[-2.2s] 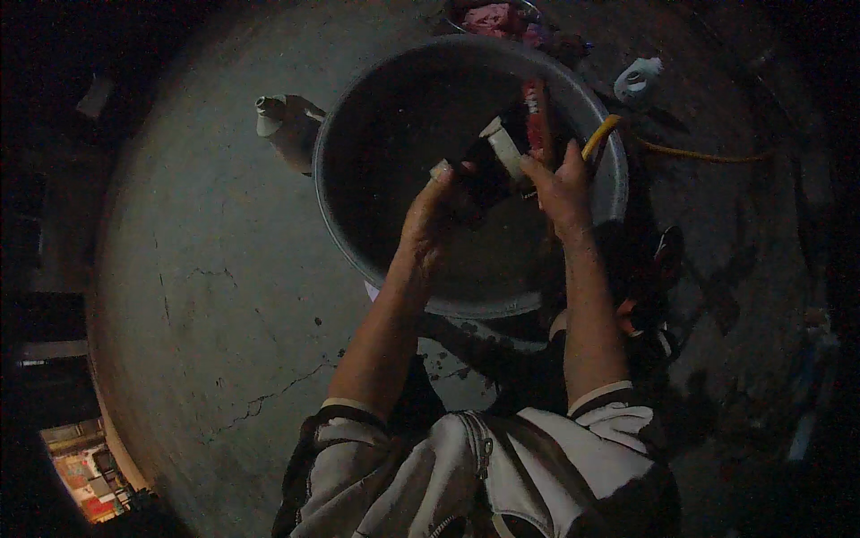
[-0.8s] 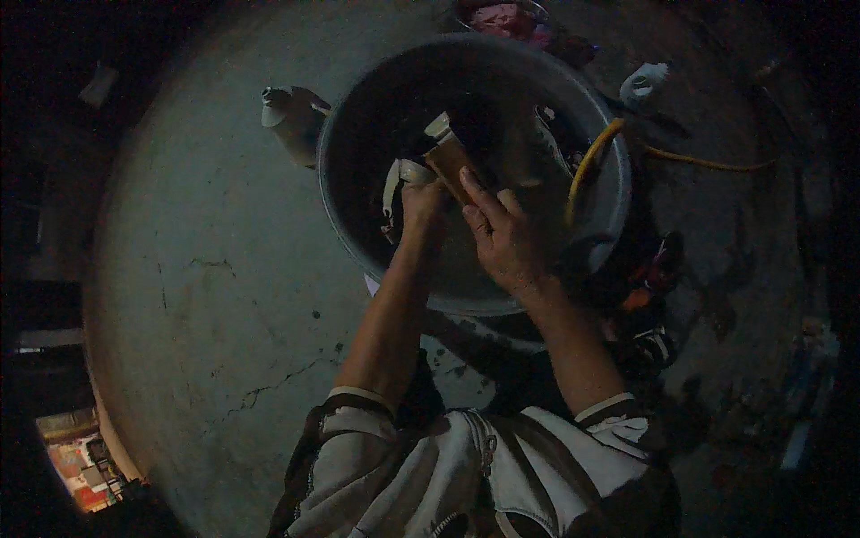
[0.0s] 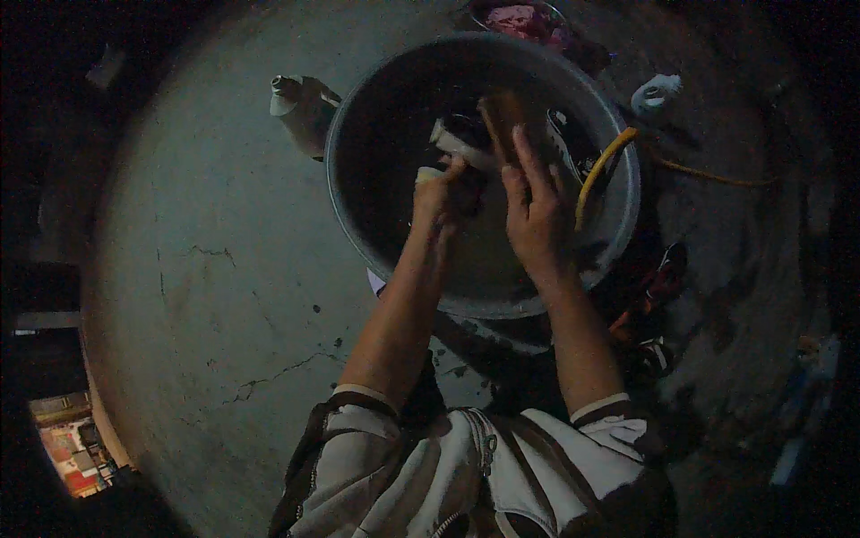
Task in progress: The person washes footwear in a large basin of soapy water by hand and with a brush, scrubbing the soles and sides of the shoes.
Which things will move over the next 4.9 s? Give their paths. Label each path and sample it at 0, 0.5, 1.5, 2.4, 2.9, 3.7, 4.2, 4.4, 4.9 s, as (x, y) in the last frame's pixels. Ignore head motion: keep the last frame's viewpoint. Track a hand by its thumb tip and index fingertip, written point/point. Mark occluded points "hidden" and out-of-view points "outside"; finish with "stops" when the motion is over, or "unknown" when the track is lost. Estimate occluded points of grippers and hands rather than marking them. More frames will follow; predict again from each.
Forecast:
black sandal with white straps: (457, 151) (453, 156) (436, 156) (447, 154) (471, 167) (392, 191) (414, 183) (430, 186) (426, 187)
wooden scrub brush with red bristles: (508, 137) (474, 158) (466, 168) (477, 168) (500, 142) (287, 251) (132, 374) (101, 409) hidden
left hand: (457, 163)/(464, 166) (460, 164)/(475, 167) (442, 156)/(466, 156) (436, 150)/(460, 152) (467, 166)/(485, 176) (396, 172)/(424, 181) (403, 171)/(422, 179) (419, 167)/(439, 177) (404, 170)/(427, 180)
right hand: (506, 173)/(512, 137) (485, 192)/(486, 158) (479, 200)/(480, 166) (490, 206)/(495, 167) (502, 182)/(506, 143) (461, 357)/(441, 284) (621, 294)/(633, 246) (635, 290)/(652, 247) (582, 314)/(601, 258)

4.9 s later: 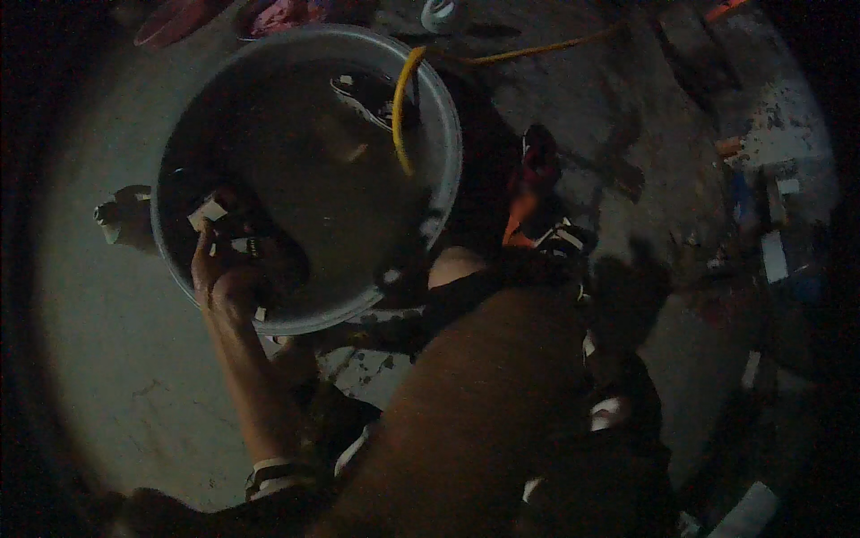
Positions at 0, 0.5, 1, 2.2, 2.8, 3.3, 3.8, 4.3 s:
black sandal with white straps: (226, 229) (206, 234) (220, 236) (213, 225) (196, 219) (208, 217) (198, 218) (207, 216)
wooden scrub brush with red bristles: hidden hidden hidden (229, 223) (230, 148) (214, 196) (227, 197) (227, 193)
left hand: (200, 228)/(223, 221) (186, 236)/(209, 227) (200, 230)/(223, 230) (201, 224)/(224, 215) (199, 217)/(214, 211) (218, 208)/(230, 199) (199, 217)/(219, 210) (205, 218)/(230, 205)
right hand: (403, 260)/(387, 196) (499, 209)/(501, 149) (515, 216)/(526, 158) (252, 248)/(232, 206) (250, 182)/(238, 140) (246, 223)/(221, 194) (258, 226)/(237, 190) (244, 209)/(235, 175)

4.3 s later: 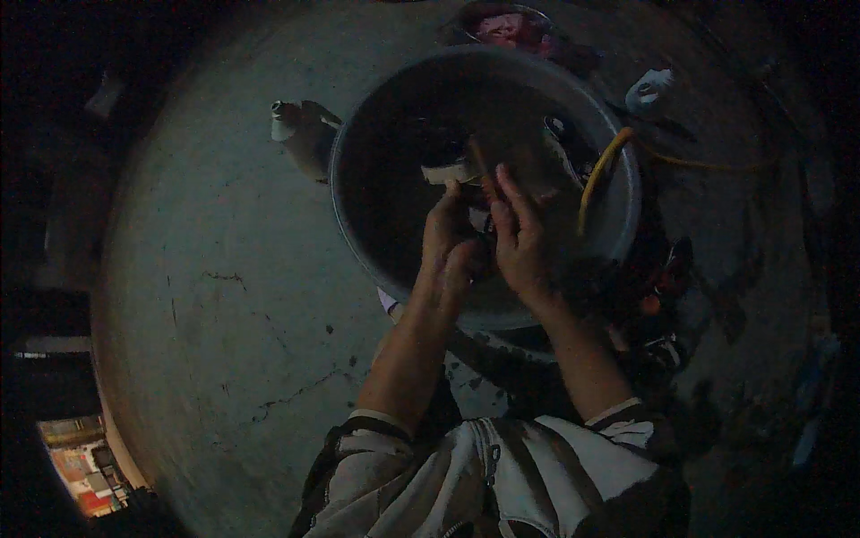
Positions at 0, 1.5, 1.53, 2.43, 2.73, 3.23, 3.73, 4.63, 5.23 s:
black sandal with white straps: (450, 182) (472, 186) (472, 183) (504, 199) (525, 199) (495, 190) (465, 183) (462, 195) (501, 204)
wooden scrub brush with red bristles: (486, 178) (555, 161) (551, 160) (585, 158) (599, 151) (573, 149) (483, 177) (468, 211) (563, 165)
left hand: (450, 183)/(475, 187) (476, 188)/(482, 199) (468, 182)/(474, 194) (524, 209)/(517, 217) (461, 180)/(498, 195) (484, 187)/(494, 195) (468, 185)/(482, 184) (415, 169)/(488, 170) (468, 164)/(514, 202)
right hand: (495, 200)/(499, 169) (566, 183)/(572, 150) (559, 195)/(563, 160) (563, 175)/(597, 162) (567, 171)/(602, 142) (564, 165)/(594, 141) (491, 219)/(494, 180) (480, 251)/(478, 215) (555, 180)/(568, 169)

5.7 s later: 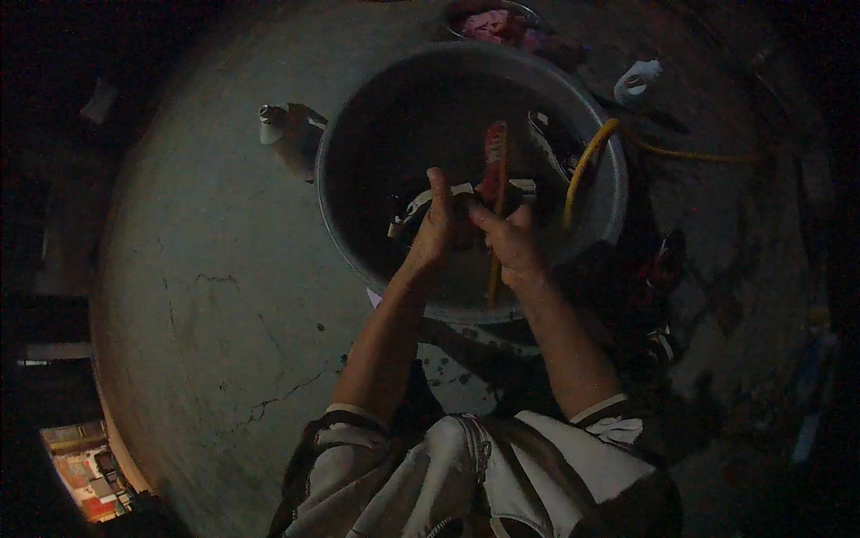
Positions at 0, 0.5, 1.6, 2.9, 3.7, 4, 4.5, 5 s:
black sandal with white straps: (461, 208) (462, 204) (426, 181) (428, 168) (456, 187) (436, 194) (413, 190) (429, 198)
wooden scrub brush with red bristles: (496, 178) (518, 156) (440, 190) (462, 171) (533, 160) (531, 160) (498, 160) (497, 161)
left hand: (429, 169)/(477, 214) (449, 188)/(472, 226) (409, 179)/(422, 174) (422, 170)/(456, 171) (423, 167)/(451, 180) (480, 206)/(463, 193) (453, 188)/(440, 180) (467, 199)/(456, 181)
right hand: (471, 208)/(477, 196) (480, 195)/(492, 186) (444, 235)/(446, 190) (474, 188)/(478, 158) (508, 171)/(530, 168) (496, 178)/(509, 183) (485, 187)/(535, 142) (494, 182)/(503, 146)

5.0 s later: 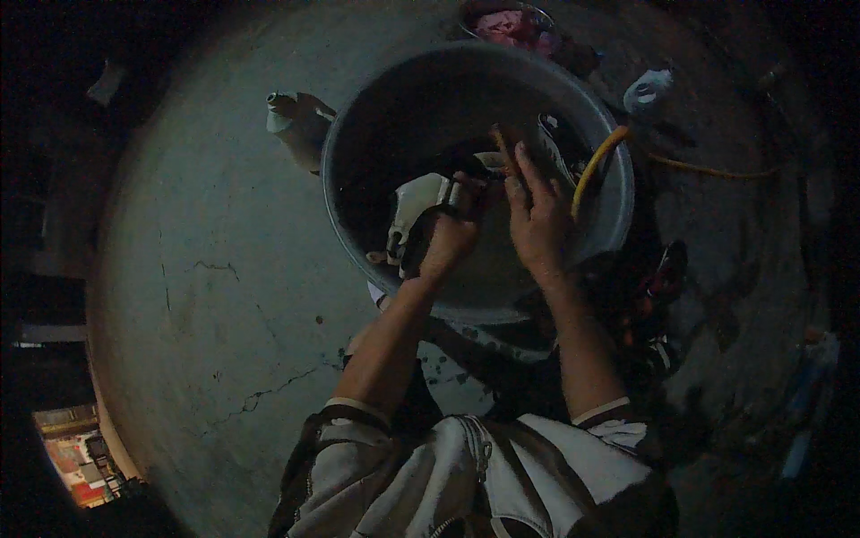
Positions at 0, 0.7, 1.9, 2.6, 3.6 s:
black sandal with white straps: (441, 196) (445, 166) (453, 184) (467, 180) (473, 182)
wooden scrub brush with red bristles: (513, 164) (470, 184) (507, 169) (531, 173) (466, 180)
left hand: (479, 200)/(469, 182) (451, 170)/(452, 168) (440, 182)/(448, 180) (435, 163)/(459, 177) (425, 166)/(464, 167)
right hand: (509, 185)/(519, 149) (479, 220)/(482, 183) (510, 175)/(516, 150) (502, 178)/(510, 184) (470, 203)/(477, 166)

